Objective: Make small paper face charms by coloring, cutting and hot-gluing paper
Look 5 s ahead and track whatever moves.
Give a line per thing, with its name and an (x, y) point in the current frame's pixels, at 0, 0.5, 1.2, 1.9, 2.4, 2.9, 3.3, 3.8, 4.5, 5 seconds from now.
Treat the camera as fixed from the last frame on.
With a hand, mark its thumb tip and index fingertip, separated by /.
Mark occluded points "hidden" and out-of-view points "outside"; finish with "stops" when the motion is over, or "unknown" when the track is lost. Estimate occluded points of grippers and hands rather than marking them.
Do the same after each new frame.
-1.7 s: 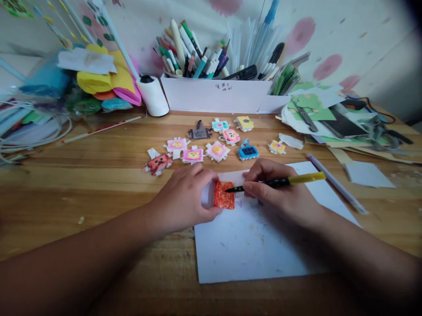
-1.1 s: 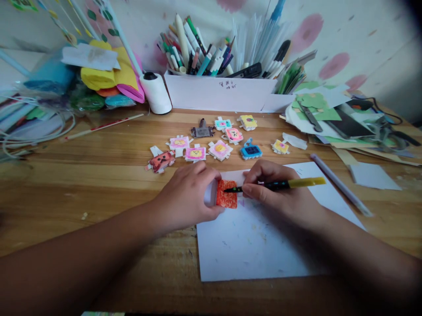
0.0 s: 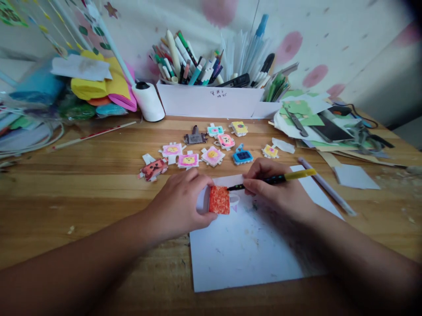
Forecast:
black marker with yellow end: (272, 180) (264, 182) (271, 179) (285, 169) (285, 174) (263, 186) (259, 197) (289, 206) (270, 172) (261, 201)
lavender paper face charm with orange back: (220, 200) (220, 201) (219, 200) (220, 192) (220, 192) (220, 192) (220, 192) (240, 216) (229, 196) (229, 194)
orange marker cap: hidden hidden hidden hidden hidden (193, 167) (183, 161) (190, 169) (202, 182) hidden
left hand: (213, 213)/(212, 189) (213, 214)/(212, 189) (212, 212)/(213, 188) (218, 208)/(216, 177) unknown
right hand: (245, 181)/(254, 187) (237, 181)/(243, 187) (246, 180)/(255, 185) (268, 158)/(260, 149) (267, 162)/(260, 160) (250, 194)/(245, 186) (245, 195)/(243, 198) (256, 204)/(255, 207) (246, 173)/(244, 162) (247, 204)/(244, 202)

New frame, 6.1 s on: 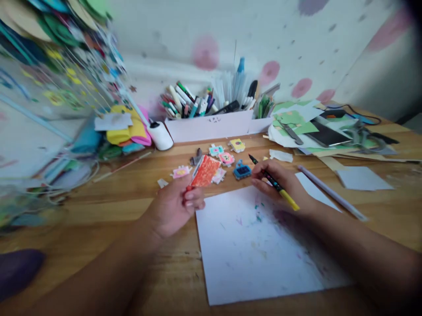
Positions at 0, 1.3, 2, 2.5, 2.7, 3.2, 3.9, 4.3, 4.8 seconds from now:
black marker with yellow end: (274, 183) (259, 165) (258, 170) (251, 179) stops
lavender paper face charm with orange back: (206, 172) (222, 205) stops
orange marker cap: (188, 190) (195, 185) (218, 233) (220, 233) (220, 233) hidden hidden hidden hidden
left hand: (198, 175)/(194, 188) (200, 187)/(205, 187) (218, 228)/(219, 228) (219, 226)/(221, 221) stops
right hand: (252, 181)/(255, 177) (244, 157)/(253, 164) (231, 177)/(242, 182) (223, 189)/(234, 194) (221, 191)/(232, 195) stops

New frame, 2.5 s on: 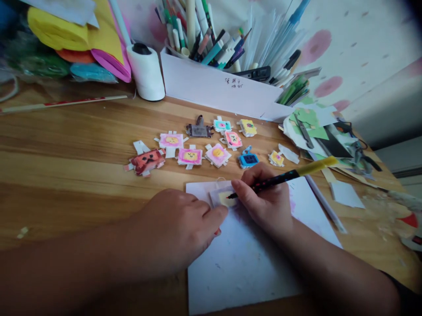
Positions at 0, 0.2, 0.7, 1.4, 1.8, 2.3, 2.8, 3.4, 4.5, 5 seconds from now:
left hand: (219, 226)/(218, 216) (219, 225)/(218, 216) (217, 226)/(216, 216) (216, 227)/(216, 216) stops

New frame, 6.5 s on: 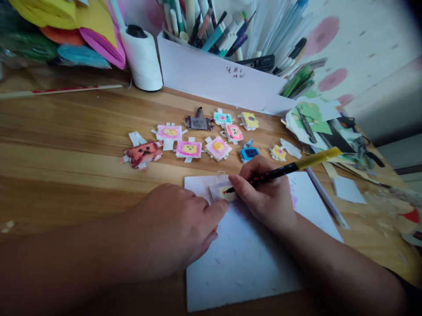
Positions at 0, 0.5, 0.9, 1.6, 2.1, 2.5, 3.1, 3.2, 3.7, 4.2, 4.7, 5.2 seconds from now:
black marker with yellow end: (283, 170) (282, 170) (300, 164) (290, 177) (292, 172) (292, 178) (294, 176) (295, 176) (296, 174) (296, 175) (291, 178) (310, 162)
right hand: (232, 175)/(245, 184) (231, 176)/(243, 185) (249, 165)/(262, 175) (234, 182)/(249, 193) (238, 178)/(251, 188) (233, 182)/(248, 191) (235, 181)/(249, 192) (235, 181)/(249, 191) (239, 179)/(251, 190) (238, 180)/(251, 191) (232, 181)/(247, 192) (261, 158)/(275, 170)

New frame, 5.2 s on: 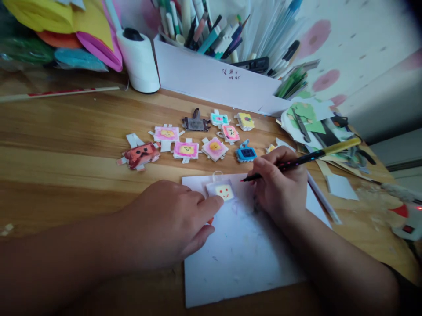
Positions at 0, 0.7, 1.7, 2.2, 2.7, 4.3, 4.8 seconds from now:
black marker with yellow end: (301, 161) (288, 172) (298, 166) (311, 182) (278, 190) (235, 150) (239, 156)
orange marker cap: (210, 220) (209, 217) (211, 217) (204, 177) (205, 185) hidden hidden
left hand: (210, 224)/(216, 210) (210, 215)/(216, 208) (212, 219)/(215, 208) (208, 181)/(206, 186) (212, 191)/(206, 202) (196, 172)/(191, 185) (200, 177)/(193, 187)
right hand: (255, 158)/(269, 169) (241, 176)/(255, 187) (246, 168)/(259, 180) (267, 178)/(268, 170) (240, 195)/(244, 188) unknown

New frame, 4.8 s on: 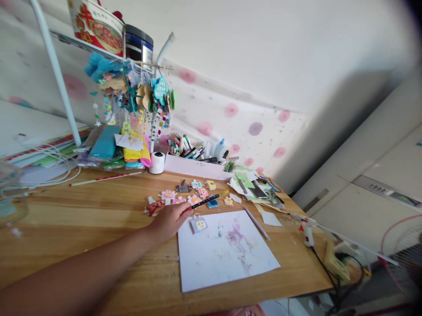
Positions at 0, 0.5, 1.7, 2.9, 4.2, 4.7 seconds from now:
black marker with yellow end: (207, 200) (207, 204) (194, 150) hidden hidden hidden
left hand: (193, 210)/(189, 218) (193, 213)/(189, 220) (192, 226)/(199, 223) outside (197, 212)/(199, 215) (197, 233)/(203, 215)

